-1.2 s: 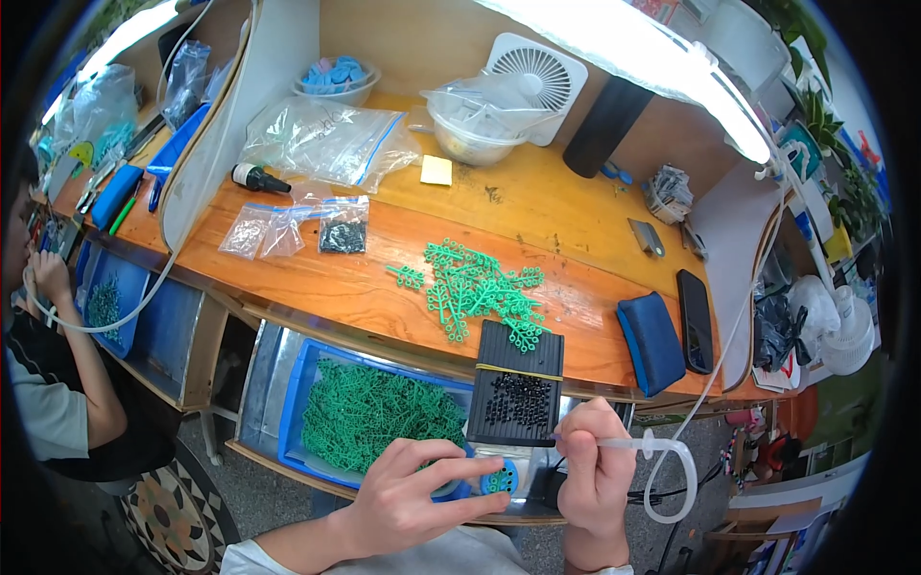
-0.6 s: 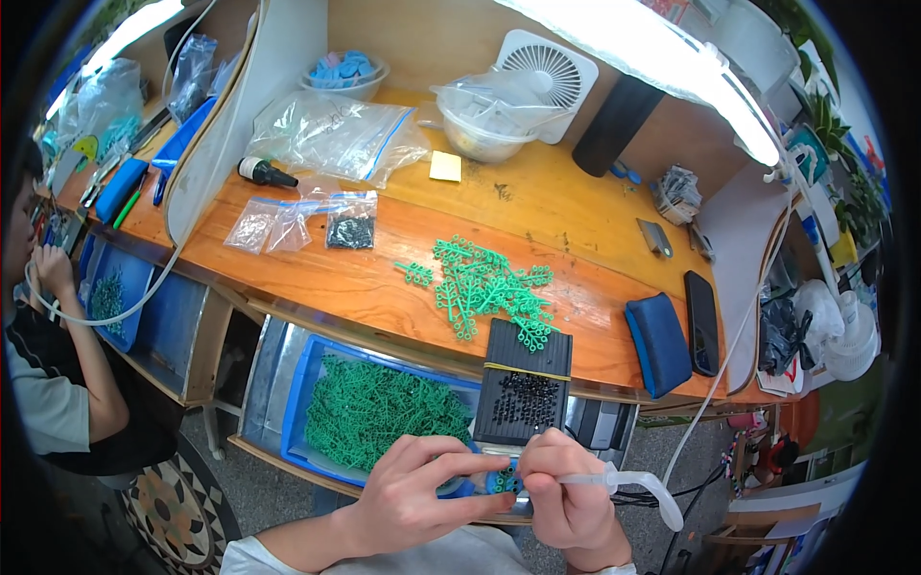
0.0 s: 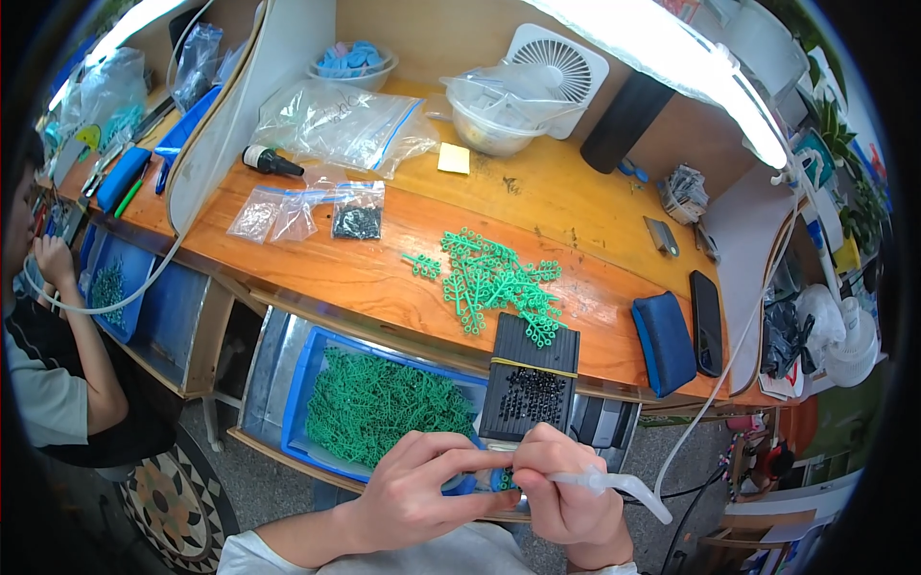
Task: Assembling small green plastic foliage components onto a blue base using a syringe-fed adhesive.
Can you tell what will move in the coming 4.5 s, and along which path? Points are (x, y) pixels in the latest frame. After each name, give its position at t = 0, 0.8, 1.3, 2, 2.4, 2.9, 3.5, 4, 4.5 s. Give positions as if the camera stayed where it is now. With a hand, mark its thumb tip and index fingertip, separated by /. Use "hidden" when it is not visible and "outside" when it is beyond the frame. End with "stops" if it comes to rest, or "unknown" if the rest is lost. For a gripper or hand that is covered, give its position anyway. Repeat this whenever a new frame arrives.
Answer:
clear syringe applicator with flexible tube: (573, 479) (588, 487) (586, 481) (576, 491) (597, 446) (601, 461) (569, 503) (624, 460) (614, 424)
right hand: (511, 468)/(511, 466) (531, 488)/(527, 474) (538, 486)/(528, 473) (512, 487)/(516, 480) (536, 436)/(539, 436) (544, 456)/(540, 452) (510, 494)/(512, 490) (568, 448)/(564, 449) (574, 414)/(572, 422)

